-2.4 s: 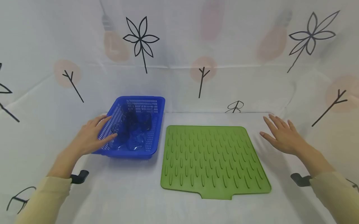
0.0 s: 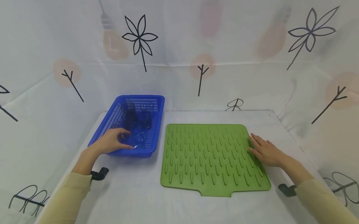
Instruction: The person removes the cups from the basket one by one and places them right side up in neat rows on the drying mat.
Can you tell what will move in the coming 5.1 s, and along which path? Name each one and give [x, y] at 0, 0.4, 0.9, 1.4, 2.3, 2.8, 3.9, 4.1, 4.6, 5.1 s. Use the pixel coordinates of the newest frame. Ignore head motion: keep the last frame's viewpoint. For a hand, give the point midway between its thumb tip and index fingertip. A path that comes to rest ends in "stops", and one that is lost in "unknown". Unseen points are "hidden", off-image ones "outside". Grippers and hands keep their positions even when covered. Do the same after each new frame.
light blue glass cup: [135, 139] [135, 139] [135, 139] [135, 139] [135, 139] [135, 140] [133, 139] [132, 138] [130, 135] [131, 132]
left hand: [136, 142] [137, 143] [137, 143] [138, 143] [138, 144] [140, 143] [139, 143] [138, 141] [137, 138] [137, 132]

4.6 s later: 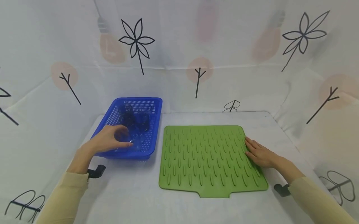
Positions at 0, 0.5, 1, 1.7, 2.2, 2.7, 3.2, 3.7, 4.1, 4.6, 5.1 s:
light blue glass cup: [128, 138] [129, 134] [134, 130] [147, 126] [157, 127] [168, 127] [177, 126] [187, 130] [198, 130] [213, 130] [228, 130]
left hand: [135, 140] [135, 134] [138, 128] [153, 124] [162, 125] [173, 125] [182, 124] [192, 127] [204, 128] [218, 127] [234, 127]

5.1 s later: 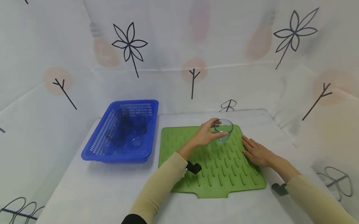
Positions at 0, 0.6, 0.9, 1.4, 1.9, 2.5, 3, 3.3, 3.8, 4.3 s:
light blue glass cup: [223, 130] [232, 128] stops
left hand: [229, 126] [238, 124] [238, 124] [238, 124] [237, 124] [229, 124] [223, 126] [216, 128] [189, 130] [158, 133]

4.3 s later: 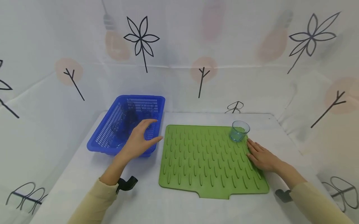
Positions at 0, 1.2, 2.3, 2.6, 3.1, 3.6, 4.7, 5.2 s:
light blue glass cup: [117, 140] [117, 140] [118, 140] [118, 139] [119, 136] [123, 131] [138, 126] [147, 126]
left hand: [164, 129] [122, 135] [122, 142] [122, 140] [124, 134] [126, 127] [141, 120] [151, 121]

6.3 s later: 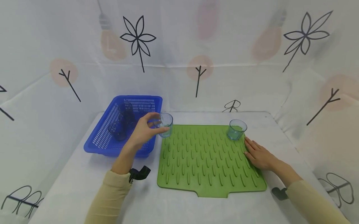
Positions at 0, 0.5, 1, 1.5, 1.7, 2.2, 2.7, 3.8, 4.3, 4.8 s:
light blue glass cup: [163, 125] [175, 127] [192, 128] [204, 131] [208, 131] [214, 129] [218, 129] stops
left hand: [168, 121] [181, 122] [197, 125] [210, 127] [214, 127] [221, 125] [225, 125] [225, 123] [224, 123] [217, 126]

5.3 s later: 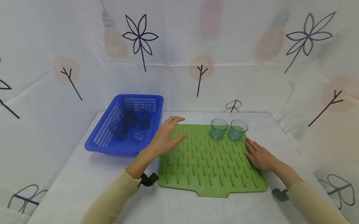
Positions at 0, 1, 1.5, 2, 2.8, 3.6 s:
left hand: [191, 127] [133, 125] [123, 124] [120, 124] [121, 126] [118, 123]

